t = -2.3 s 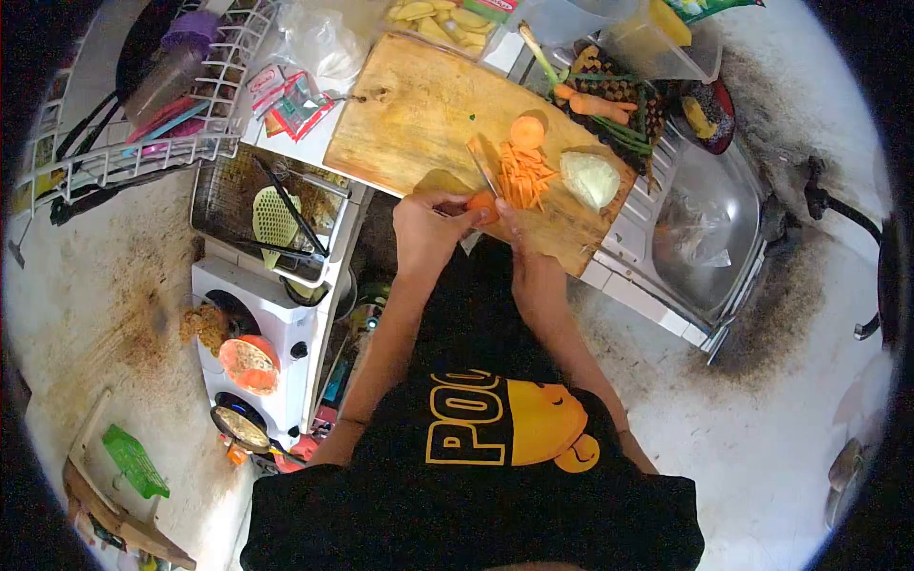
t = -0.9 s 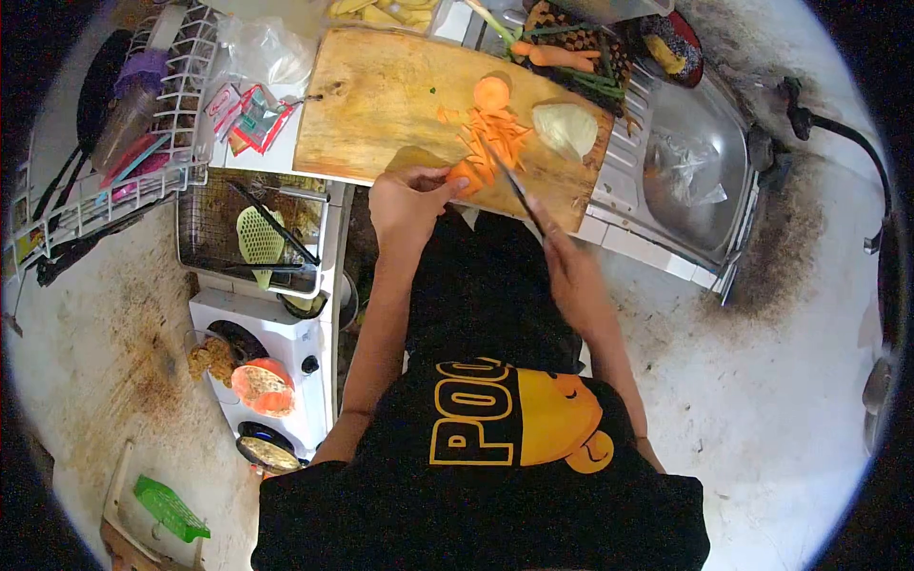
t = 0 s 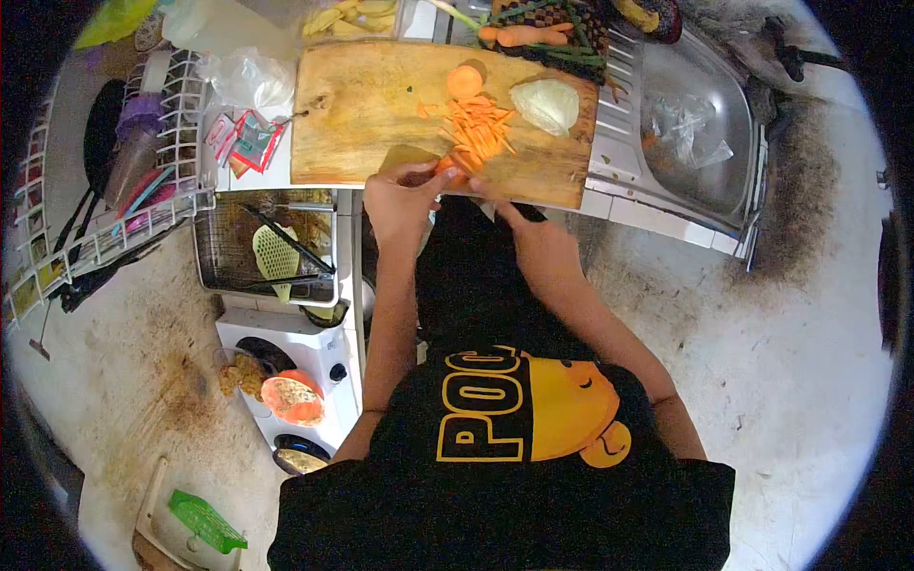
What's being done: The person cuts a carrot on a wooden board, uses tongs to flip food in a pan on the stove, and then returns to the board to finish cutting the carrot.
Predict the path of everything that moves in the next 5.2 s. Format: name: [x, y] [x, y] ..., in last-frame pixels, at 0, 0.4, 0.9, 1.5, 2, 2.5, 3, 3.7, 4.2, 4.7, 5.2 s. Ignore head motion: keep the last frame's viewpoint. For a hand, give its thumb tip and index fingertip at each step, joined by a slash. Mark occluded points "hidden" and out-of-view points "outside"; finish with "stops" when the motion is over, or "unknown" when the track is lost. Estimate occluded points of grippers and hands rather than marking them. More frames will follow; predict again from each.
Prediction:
kitchen knife: [480, 194] [475, 186] [474, 191] [464, 182] [462, 159] [454, 171] [457, 162] [447, 166] [456, 140] [487, 145] [555, 144]
carrot chunk: [450, 171] [451, 169] [449, 170] [447, 171] [451, 171] [449, 171] [451, 170] [447, 173] [449, 171] [446, 163] [377, 139]
left hand: [451, 171]/[433, 165] [449, 170]/[432, 166] [448, 171]/[433, 168] [447, 169]/[433, 168] [450, 171]/[435, 168] [449, 171]/[437, 168] [448, 172]/[438, 164] [446, 170]/[437, 165] [449, 169]/[439, 162] [455, 187]/[431, 154] [478, 166]/[459, 129]
right hand: [527, 231]/[490, 187] [525, 233]/[494, 188] [530, 245]/[491, 197] [522, 238]/[479, 192] [508, 205]/[486, 165] [511, 226]/[477, 181] [501, 213]/[472, 170] [506, 224]/[469, 178] [491, 195]/[465, 147] [505, 173]/[492, 139] [568, 184]/[556, 166]

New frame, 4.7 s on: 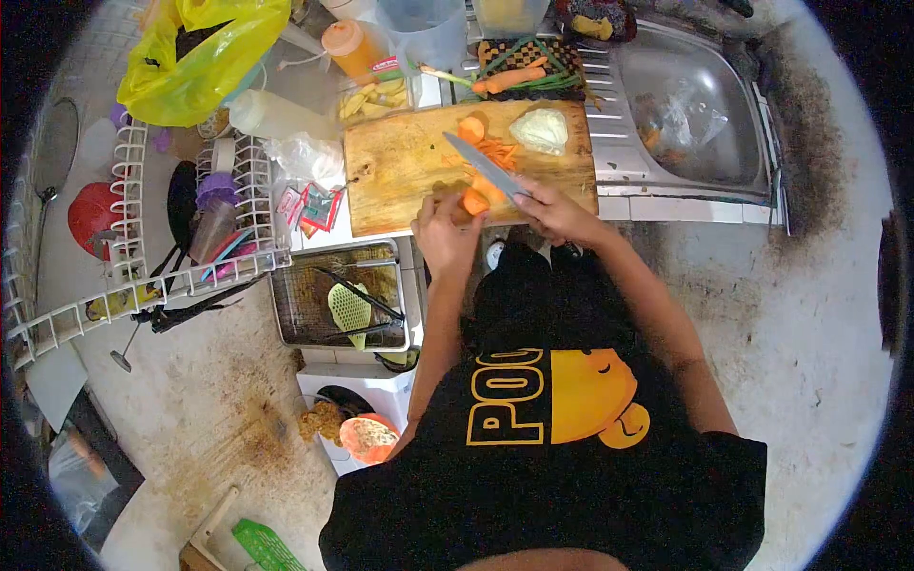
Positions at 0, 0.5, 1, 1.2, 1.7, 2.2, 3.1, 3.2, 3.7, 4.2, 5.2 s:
kitchen knife: [497, 176] [550, 161] [569, 167] [569, 170] [572, 178] [552, 206] [504, 201] [501, 203] [495, 202] [483, 199] [479, 201]
carrot chunk: [474, 201] [414, 191] stops
stack of carrot slices: [490, 191] [484, 182] [489, 184] [486, 182] [486, 187] [478, 200] [475, 198] [474, 197] [475, 201] stops
left hand: [483, 218]/[458, 194] [493, 194]/[470, 167] [504, 197]/[476, 184] [504, 194]/[477, 189] [504, 189]/[483, 200] [479, 207]/[460, 204] [469, 204]/[463, 203] stops
right hand: [514, 194]/[502, 171] [569, 190]/[559, 179] [588, 201]/[579, 195] [592, 201]/[585, 198] [604, 202]/[598, 206] [595, 221]/[578, 208] [550, 238]/[517, 208] [549, 240]/[518, 210] [540, 233]/[506, 204] [529, 225]/[494, 197] [524, 237]/[486, 199]

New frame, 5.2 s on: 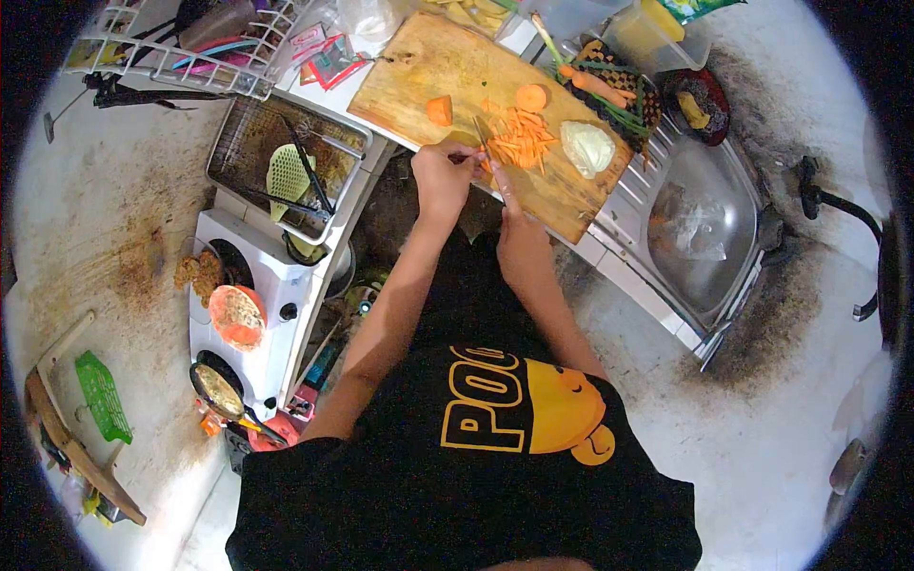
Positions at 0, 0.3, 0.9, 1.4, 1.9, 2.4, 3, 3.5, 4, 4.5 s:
kitchen knife: [494, 163] [488, 145] [485, 139] [480, 144] [520, 148] [507, 158] [495, 154] [495, 160] [488, 155] [497, 142]
carrot chunk: [438, 110] [438, 110] [438, 110] [438, 110] [438, 110] [438, 110] [478, 140] [484, 153] stops
stack of carrot slices: [486, 163] [485, 164] [483, 163] [480, 161] [492, 156] [496, 143] hidden hidden hidden hidden
left hand: [480, 154]/[477, 150] [479, 157]/[477, 152] [474, 157]/[476, 153] [473, 156]/[473, 153] [479, 156]/[474, 148] [460, 148]/[464, 130] [479, 153]/[474, 137] stops
right hand: [509, 221]/[503, 166] [505, 195]/[499, 147] [494, 190]/[493, 141] [494, 199]/[488, 147] [519, 173]/[531, 129] [512, 195]/[528, 155] [493, 197]/[504, 157] [499, 215]/[500, 172] [497, 227]/[494, 167] [498, 213]/[501, 164]

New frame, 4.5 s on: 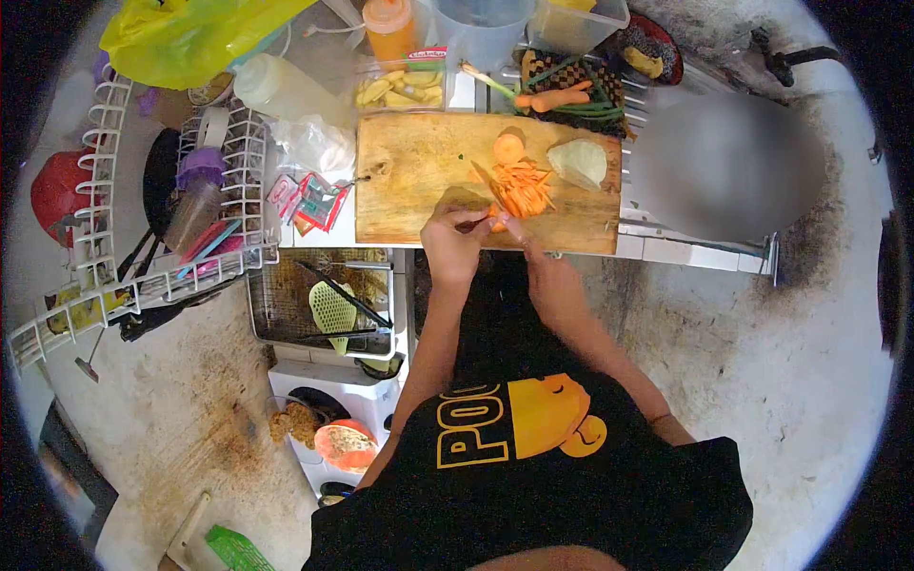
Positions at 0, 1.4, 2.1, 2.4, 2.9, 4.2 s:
kitchen knife: [500, 204] [504, 194] [484, 204] [480, 190] [485, 192] [531, 203]
carrot chunk: [493, 218] [494, 222] [486, 222] [486, 217] [487, 218] [456, 202]
left hand: [491, 221]/[483, 210] [493, 219]/[484, 210] [484, 220]/[479, 212] [487, 221]/[481, 213] [493, 221]/[484, 213] [523, 240]/[496, 218]
right hand: [535, 266]/[515, 223] [531, 243]/[517, 201] [524, 270]/[501, 217] [517, 249]/[494, 201] [517, 251]/[496, 203] [537, 218]/[540, 230]

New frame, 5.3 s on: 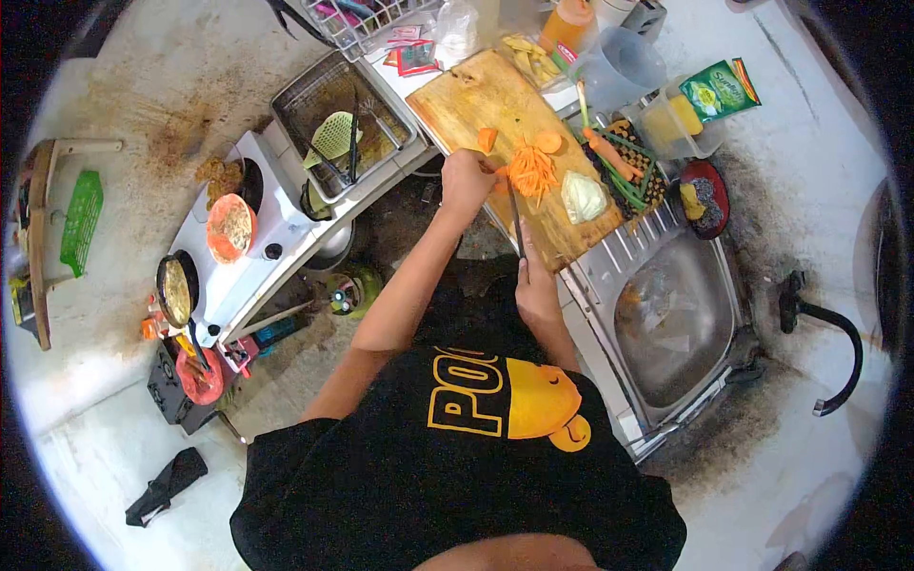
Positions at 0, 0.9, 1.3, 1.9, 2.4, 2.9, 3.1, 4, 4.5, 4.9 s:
kitchen knife: [517, 226] [507, 184] [506, 171] [502, 165] [502, 159] [499, 159] [498, 151] [527, 165] [553, 169] [581, 198]
left hand: [502, 177]/[492, 175] [498, 177]/[489, 173] [498, 175]/[492, 175] [496, 173]/[490, 172] [491, 165]/[490, 163] [492, 165]/[488, 166] [494, 160]/[490, 163] [490, 179]/[490, 172] [512, 166]/[521, 150] [493, 185]/[493, 164]
right hand: [524, 264]/[524, 219] [495, 245]/[506, 202] [499, 216]/[510, 174] [497, 207]/[506, 167] [496, 214]/[505, 165] [492, 207]/[506, 162] [495, 197]/[505, 154] [515, 187]/[543, 154] [548, 184]/[542, 185] [574, 225]/[593, 202]

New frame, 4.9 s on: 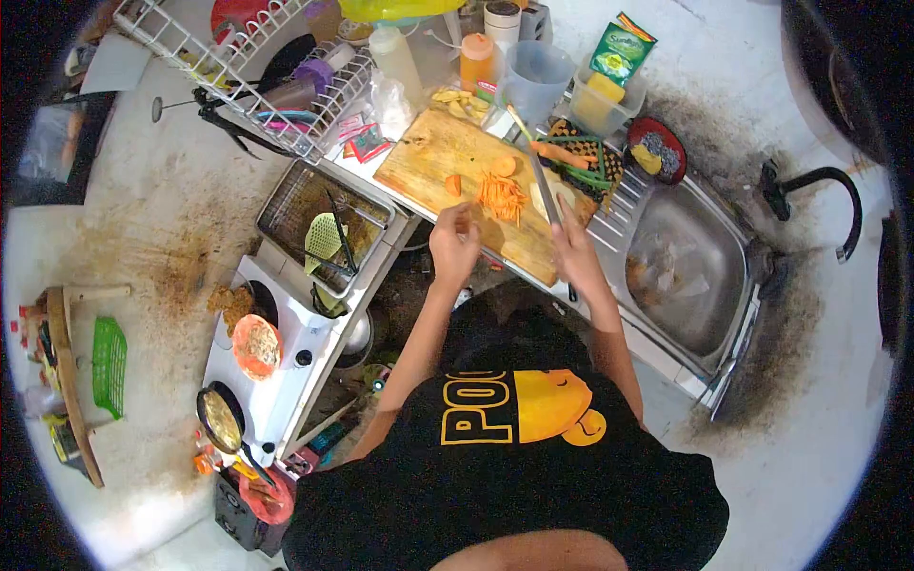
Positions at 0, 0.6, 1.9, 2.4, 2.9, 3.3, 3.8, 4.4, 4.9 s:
kitchen knife: [548, 200] [591, 255] [598, 269] [585, 277] [573, 313] hidden hidden hidden hidden
black tongs: [343, 236] [343, 236] [343, 236] [343, 236] [343, 236] [346, 253] [355, 217] [299, 315] [276, 421]
left hand: [473, 222]/[466, 205] [499, 269]/[490, 244] [450, 333]/[448, 325] [373, 418]/[371, 410] [400, 474]/[404, 476] [438, 471]/[443, 475] [384, 454]/[386, 454] [480, 519]/[489, 517] [433, 514]/[441, 512]
right hand: [552, 225]/[561, 199] [603, 288]/[601, 252] [592, 289]/[618, 247] [593, 292]/[599, 259] [361, 317]/[356, 305] [319, 265]/[324, 214] [324, 253]/[326, 211] [273, 371]/[283, 363] [248, 469]/[268, 470]

